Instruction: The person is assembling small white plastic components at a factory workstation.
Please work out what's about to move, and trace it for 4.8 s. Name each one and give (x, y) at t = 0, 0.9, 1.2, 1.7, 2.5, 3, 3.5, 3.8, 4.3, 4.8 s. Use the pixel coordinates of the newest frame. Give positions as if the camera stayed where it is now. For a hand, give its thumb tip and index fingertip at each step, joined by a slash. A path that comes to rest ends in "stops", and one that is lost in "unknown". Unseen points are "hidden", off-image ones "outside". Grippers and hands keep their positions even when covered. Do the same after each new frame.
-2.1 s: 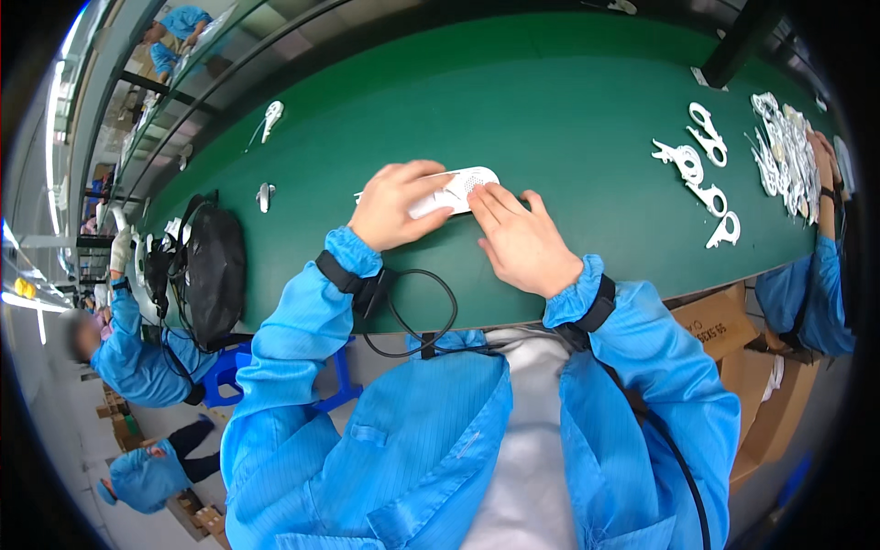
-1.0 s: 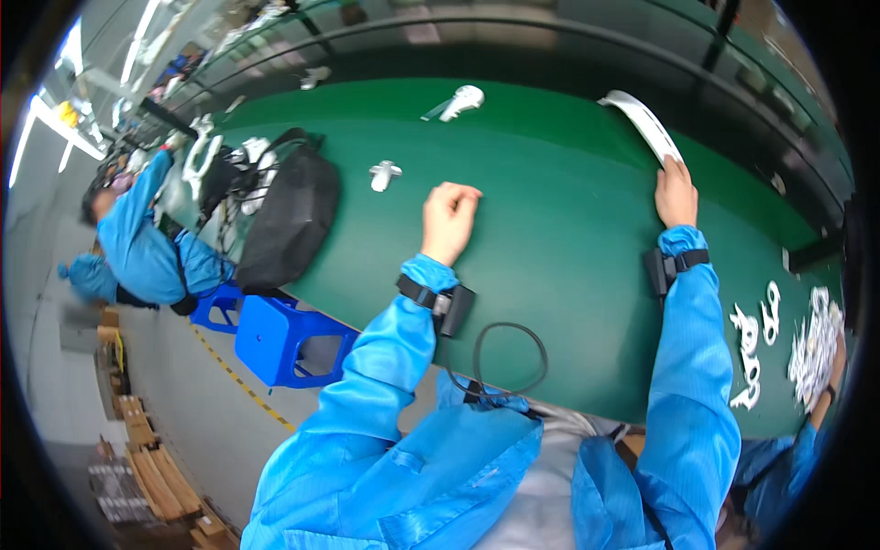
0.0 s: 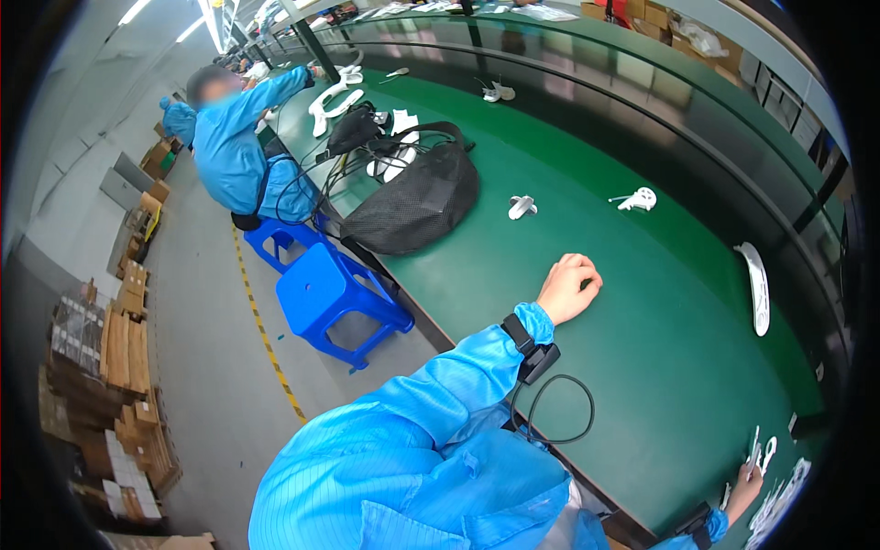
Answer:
white plastic ring lever: (753, 451) (662, 334) (677, 321) (674, 320) (670, 321) (669, 316) (619, 294) (611, 286) (612, 278) (613, 274)
left hand: (587, 283)/(590, 284) (670, 318)/(669, 317) (667, 307)/(666, 309) (668, 312)/(662, 318) (664, 319)/(658, 323) (655, 325)/(658, 318) (615, 288)/(615, 290) (607, 281)/(606, 283) (607, 270)/(611, 262) (607, 268)/(612, 258)
right hand: (745, 464)/(753, 458) (656, 338)/(654, 333) (679, 319)/(680, 313) (679, 318)/(678, 317) (675, 319)/(674, 319) (661, 320)/(664, 316) (621, 293)/(623, 287) (611, 286)/(614, 282) (618, 278)/(617, 271) (620, 275)/(619, 269)

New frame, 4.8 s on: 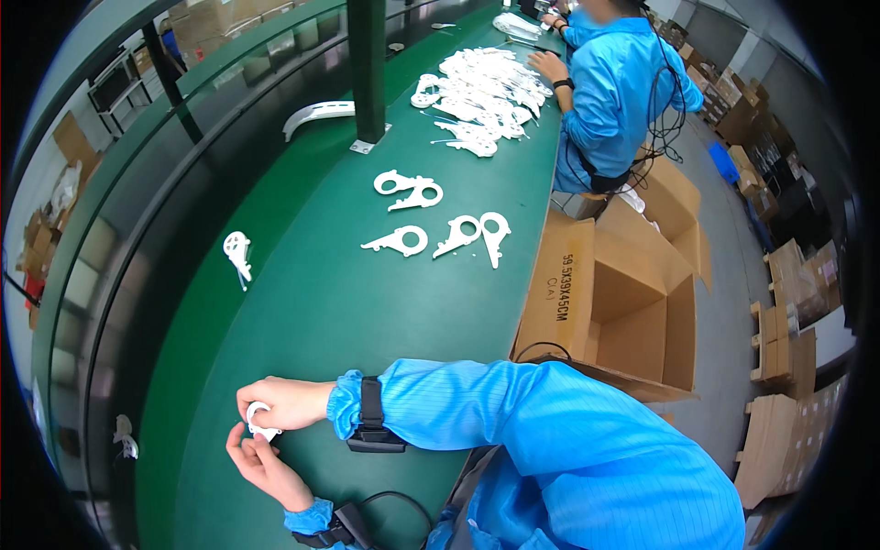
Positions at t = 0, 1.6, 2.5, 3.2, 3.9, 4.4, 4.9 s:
white plastic ring lever: (260, 421) (263, 431) (268, 441) (262, 431) (251, 414) (250, 425) (227, 422)
left hand: (254, 433)/(241, 423) (260, 444)/(250, 433) (273, 441)/(255, 433) (258, 443)/(242, 434) (243, 438)/(229, 430) (233, 423)/(227, 419) (228, 426)/(219, 423)
right hand: (257, 419)/(252, 417) (261, 432)/(257, 431) (262, 428)/(260, 426) (271, 427)/(252, 419) (256, 403)/(247, 394) (253, 448)/(242, 438) (238, 432)/(224, 422)

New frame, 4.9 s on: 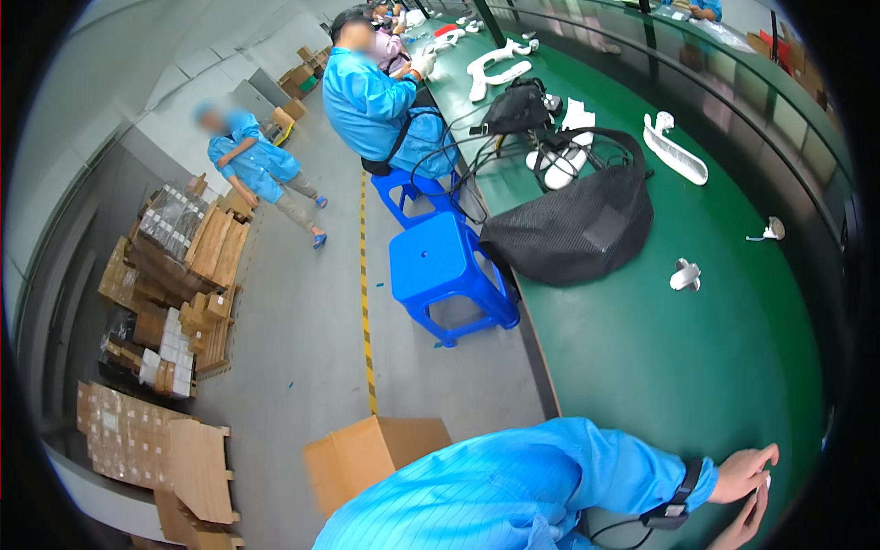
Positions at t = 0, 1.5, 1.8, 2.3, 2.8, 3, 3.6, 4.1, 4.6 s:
white plastic ring lever: (765, 481) (781, 460) (784, 449) (752, 486) (744, 489) (742, 488) (746, 485) (748, 481) (751, 446)
long curved white plastic shell: (677, 155) (733, 470) (729, 463) (735, 465) (738, 458) (738, 457) (738, 451) (739, 443) (744, 396)
left hand: (763, 472)/(769, 462) (738, 462)/(738, 444) (755, 460)/(745, 453) (745, 481)/(761, 465) (739, 479)/(741, 473) (737, 481)/(739, 474) (739, 474)/(744, 467) (741, 469)/(743, 463) (745, 458)/(751, 434)
right hand: (756, 491)/(767, 480) (766, 484)/(774, 474) (767, 480)/(774, 471) (740, 508)/(748, 501) (732, 505)/(738, 501) (730, 505)/(738, 500) (739, 500)/(747, 495) (741, 490)/(748, 485) (737, 473)/(746, 465)

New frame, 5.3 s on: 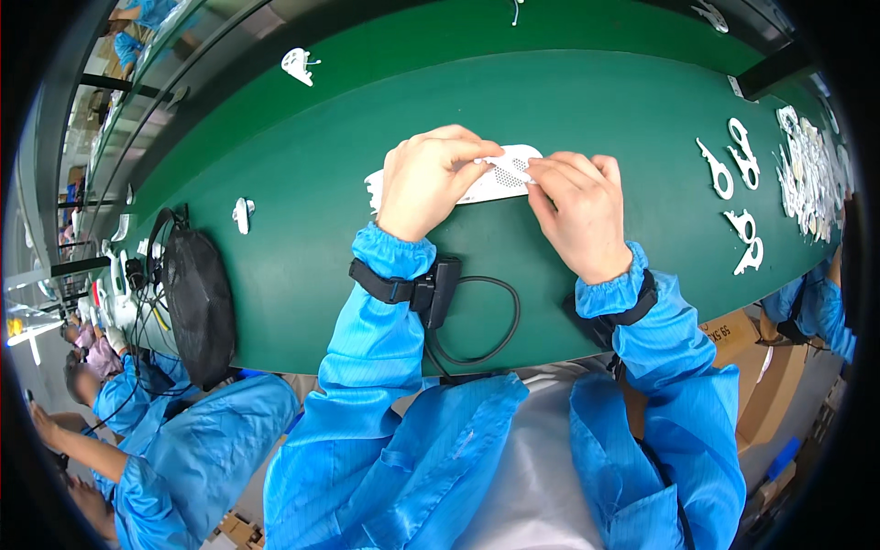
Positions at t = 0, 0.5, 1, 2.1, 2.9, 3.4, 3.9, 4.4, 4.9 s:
long curved white plastic shell: (465, 179) (485, 178) (501, 169) (449, 151) (350, 54) stops
white plastic ring lever: (741, 224) (741, 224) (741, 224) (741, 224) hidden hidden hidden (558, 142) (559, 139)
left hand: (485, 166)/(496, 157) (491, 165)/(491, 151) (498, 183)/(488, 149) (309, 131)/(314, 125) (377, 121)/(367, 115) (369, 112)/(366, 112) (370, 112)/(367, 109) (374, 116)/(373, 117) (382, 115)/(383, 117)
right hand: (533, 189)/(532, 176) (526, 182)/(529, 176) (512, 209)/(523, 176) (529, 180)/(555, 121) (697, 94)/(707, 72) unknown

